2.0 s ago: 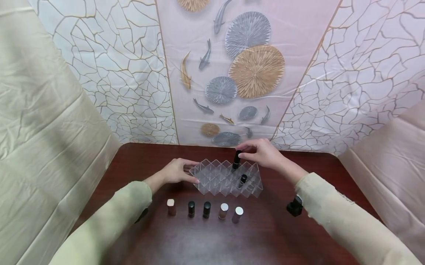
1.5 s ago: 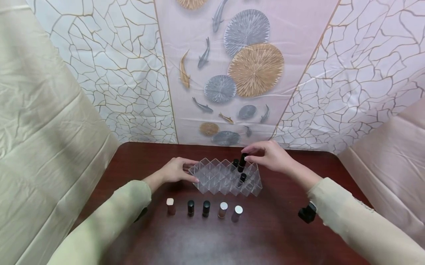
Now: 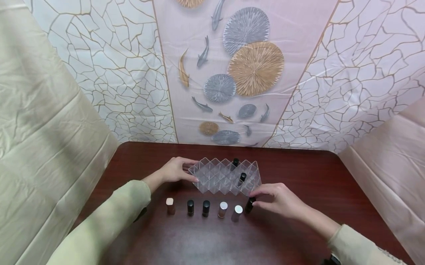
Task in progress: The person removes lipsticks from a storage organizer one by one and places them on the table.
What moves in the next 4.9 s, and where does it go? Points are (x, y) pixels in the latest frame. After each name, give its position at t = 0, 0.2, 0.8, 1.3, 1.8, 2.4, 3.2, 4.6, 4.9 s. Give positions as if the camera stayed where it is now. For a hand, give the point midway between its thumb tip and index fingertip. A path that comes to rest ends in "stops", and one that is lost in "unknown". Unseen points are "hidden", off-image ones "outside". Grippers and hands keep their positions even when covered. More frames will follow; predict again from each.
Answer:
black lipstick: (250, 205) (252, 209) (253, 214) stops
right hand: (255, 199) (256, 203) (258, 208) (259, 208) (257, 197) (250, 176) (243, 159) (238, 160) (237, 161)

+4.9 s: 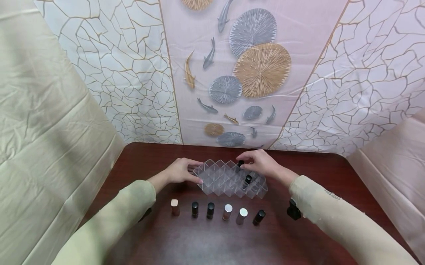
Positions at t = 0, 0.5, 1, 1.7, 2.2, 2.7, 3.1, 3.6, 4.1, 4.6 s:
tall black lipstick: (240, 166) (241, 164) (243, 160) (247, 161) (254, 166) (263, 176) (269, 184) (273, 197) (276, 208) (274, 216)
right hand: (243, 163) (243, 159) (246, 154) (251, 155) (259, 160) (269, 169) (274, 177) (278, 191) (281, 202) (279, 210)

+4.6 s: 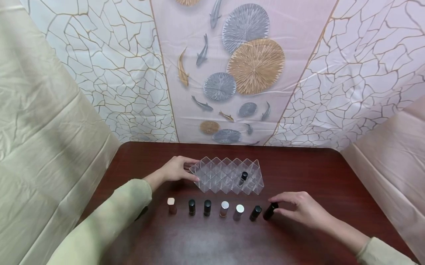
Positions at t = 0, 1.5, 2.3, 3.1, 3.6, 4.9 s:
right hand: (275, 205) (272, 192) (258, 174) (249, 170) stops

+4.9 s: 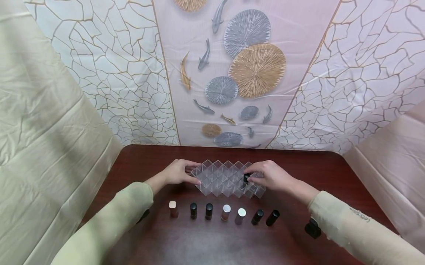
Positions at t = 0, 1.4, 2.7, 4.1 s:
black lipstick with silver band: (244, 181) (260, 179) (284, 199) (291, 217)
right hand: (249, 175) (266, 172) (291, 192) (298, 213)

